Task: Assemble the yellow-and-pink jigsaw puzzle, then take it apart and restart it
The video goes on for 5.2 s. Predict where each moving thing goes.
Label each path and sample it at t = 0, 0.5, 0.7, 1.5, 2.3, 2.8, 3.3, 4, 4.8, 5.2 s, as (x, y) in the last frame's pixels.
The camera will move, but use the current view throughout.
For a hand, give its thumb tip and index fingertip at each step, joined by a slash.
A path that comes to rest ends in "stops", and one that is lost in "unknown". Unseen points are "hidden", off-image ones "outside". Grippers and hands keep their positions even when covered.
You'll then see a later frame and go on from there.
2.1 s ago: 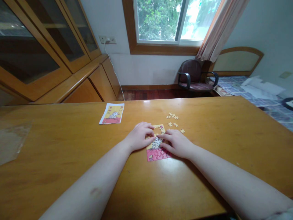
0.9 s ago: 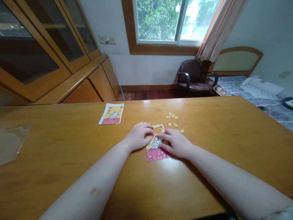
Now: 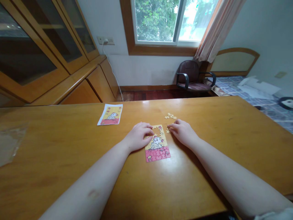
left hand: (153, 137)/(153, 137) (152, 136)/(153, 137) (152, 136)/(153, 137) (152, 135)/(153, 137) (152, 135)/(153, 137) (154, 145)/(157, 136) stops
right hand: (170, 128)/(168, 127) (175, 128)/(171, 129) (172, 129)/(172, 130) (172, 129)/(172, 130) (172, 132)/(173, 131) (165, 138)/(164, 139) (163, 139)/(162, 137) (162, 140)/(162, 140) stops

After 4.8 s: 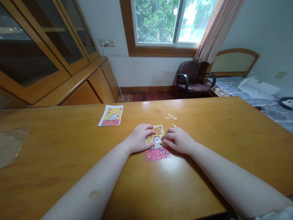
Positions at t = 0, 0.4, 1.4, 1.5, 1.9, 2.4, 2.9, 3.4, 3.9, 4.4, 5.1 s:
left hand: (155, 145)/(156, 135) (154, 145)/(156, 135) (154, 145)/(157, 134) (154, 145)/(157, 133) (154, 145)/(157, 135) (154, 145)/(157, 136) (151, 144)/(156, 127) (151, 142)/(156, 127) (146, 134)/(150, 123) (144, 130)/(148, 122) (144, 130)/(148, 122)
right hand: (163, 142)/(162, 141) (162, 142)/(161, 140) (162, 143)/(160, 138) (162, 143)/(160, 137) (162, 143)/(159, 137) (161, 144)/(159, 137) (177, 125)/(176, 125) (174, 127)/(176, 128) (183, 124)/(180, 125) (181, 133)/(181, 132) (178, 133)/(178, 131)

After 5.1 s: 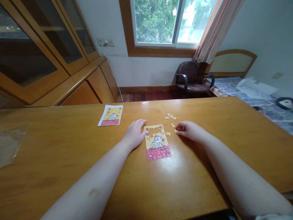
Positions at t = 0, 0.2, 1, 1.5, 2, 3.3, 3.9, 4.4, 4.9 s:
small yellow jigsaw piece: (176, 131) (176, 134) (157, 138) (150, 131) (149, 130) (149, 132) stops
right hand: (177, 133)/(177, 131) (178, 136)/(177, 134) (159, 141)/(156, 139) (153, 131)/(150, 131) (150, 130)/(147, 129) (151, 133)/(148, 134) (150, 135)/(147, 133) (154, 134)/(157, 139) (153, 135)/(155, 139)

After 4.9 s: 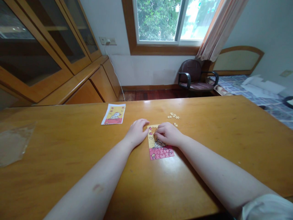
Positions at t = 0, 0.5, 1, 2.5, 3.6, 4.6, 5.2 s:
small yellow jigsaw piece: (176, 125) (175, 124) (174, 124) (158, 132) (154, 135) (155, 131) (155, 131)
left hand: (148, 129)/(149, 124) (150, 131)/(150, 124) (150, 130)/(150, 124) (149, 128)/(150, 123) (149, 128)/(149, 124) (144, 128)/(150, 131) (145, 129)/(150, 132)
right hand: (155, 134)/(157, 138) (175, 121)/(174, 122) (175, 125)/(176, 125) (159, 138)/(159, 137) (155, 138)/(155, 136) (155, 135)/(158, 134) (155, 133)/(156, 133)

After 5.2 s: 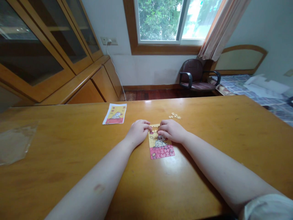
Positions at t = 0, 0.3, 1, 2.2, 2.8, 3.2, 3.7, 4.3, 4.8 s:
small yellow jigsaw piece: hidden hidden hidden (171, 133) (171, 133) (160, 129) (154, 132) (154, 135) (155, 134)
right hand: (157, 133)/(157, 133) (157, 131)/(158, 132) (157, 132)/(156, 133) (174, 137)/(173, 134) (174, 137)/(171, 134) (163, 131)/(161, 131) (156, 134)/(153, 133) (155, 138)/(156, 139) (155, 136)/(157, 138)

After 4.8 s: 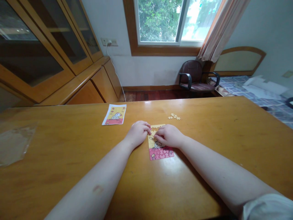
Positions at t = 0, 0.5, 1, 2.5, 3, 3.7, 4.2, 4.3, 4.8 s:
left hand: (145, 131)/(151, 135) (145, 130)/(151, 133) (145, 129)/(151, 132) (145, 129)/(151, 130) (145, 129)/(152, 129) (146, 129)/(152, 129) (145, 129)/(152, 126) stops
right hand: (155, 137)/(157, 139) (155, 135)/(157, 137) (155, 134)/(156, 136) (156, 131)/(156, 132) (156, 131)/(156, 131) (155, 132)/(155, 132) (155, 133)/(154, 132) (155, 133)/(154, 132) (159, 127)/(158, 127)

